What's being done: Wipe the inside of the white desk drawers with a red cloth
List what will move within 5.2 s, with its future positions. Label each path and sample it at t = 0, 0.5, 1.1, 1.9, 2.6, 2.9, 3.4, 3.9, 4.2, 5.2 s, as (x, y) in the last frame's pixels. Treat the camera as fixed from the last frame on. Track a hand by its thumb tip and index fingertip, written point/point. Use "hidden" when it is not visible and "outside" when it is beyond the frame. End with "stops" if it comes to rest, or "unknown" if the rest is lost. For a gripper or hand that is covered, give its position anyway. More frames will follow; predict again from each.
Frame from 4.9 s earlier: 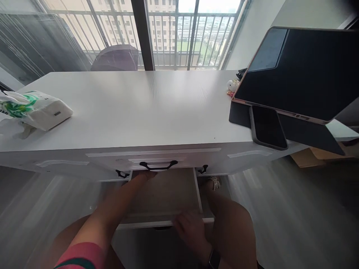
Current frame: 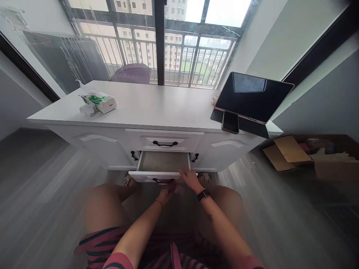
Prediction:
red cloth: (173, 185) (142, 183) (163, 182) (140, 185) (145, 179) (147, 183) (146, 185) (148, 206) (149, 205) (152, 173)
white drawer with black handle: (163, 167) (163, 168) (163, 168) (162, 167) (163, 159) (164, 158) (163, 155) (162, 158) stops
left hand: (173, 181)/(171, 179) (144, 180)/(140, 177) (165, 180)/(161, 177) (137, 185)/(134, 179) (139, 178)/(138, 176) (143, 176)/(144, 173) (144, 178)/(146, 174) (140, 194)/(144, 188) (137, 194)/(139, 180) (145, 163)/(150, 161)
right hand: (179, 171)/(181, 177) (178, 170)/(180, 178) (178, 171)/(180, 178) (164, 191)/(159, 184) (163, 166)/(159, 165) (165, 163)/(162, 162) (168, 165)/(167, 160) (166, 198)/(157, 195) (154, 215)/(154, 198) (156, 166)/(153, 160)

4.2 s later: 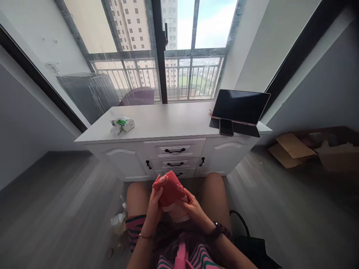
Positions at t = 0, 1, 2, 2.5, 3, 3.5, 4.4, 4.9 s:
red cloth: (172, 194) (170, 173) hidden hidden (145, 195) (140, 169) (192, 166) hidden
white drawer with black handle: (175, 148) (175, 148) (175, 148) (175, 152) (176, 160) (177, 165) stops
left hand: (163, 186)/(161, 178) (163, 166)/(166, 164) unknown
right hand: (177, 200)/(175, 190) (173, 166)/(169, 163) (178, 152)/(176, 150) (177, 162)/(175, 160) (178, 178)/(176, 177) (178, 188)/(177, 187) stops

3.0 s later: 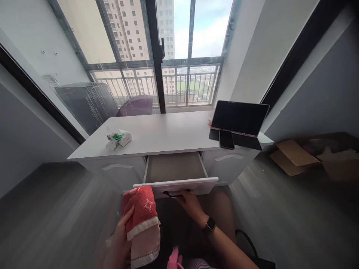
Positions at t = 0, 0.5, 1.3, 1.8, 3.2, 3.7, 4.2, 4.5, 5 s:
red cloth: (142, 223) (136, 193) (192, 183) hidden hidden (169, 162) (166, 175) (164, 185) hidden
white drawer with black handle: (175, 176) (177, 182) stops
left hand: (136, 208)/(137, 201) (126, 187)/(130, 181) (193, 188)/(197, 182) unknown
right hand: (177, 198)/(176, 196) (178, 210)/(176, 208) (179, 210)/(177, 208) (180, 211)/(176, 208) (178, 210)/(176, 208) (178, 210)/(175, 208) (178, 210)/(176, 207) (178, 209)/(177, 208) (187, 212)/(182, 205)

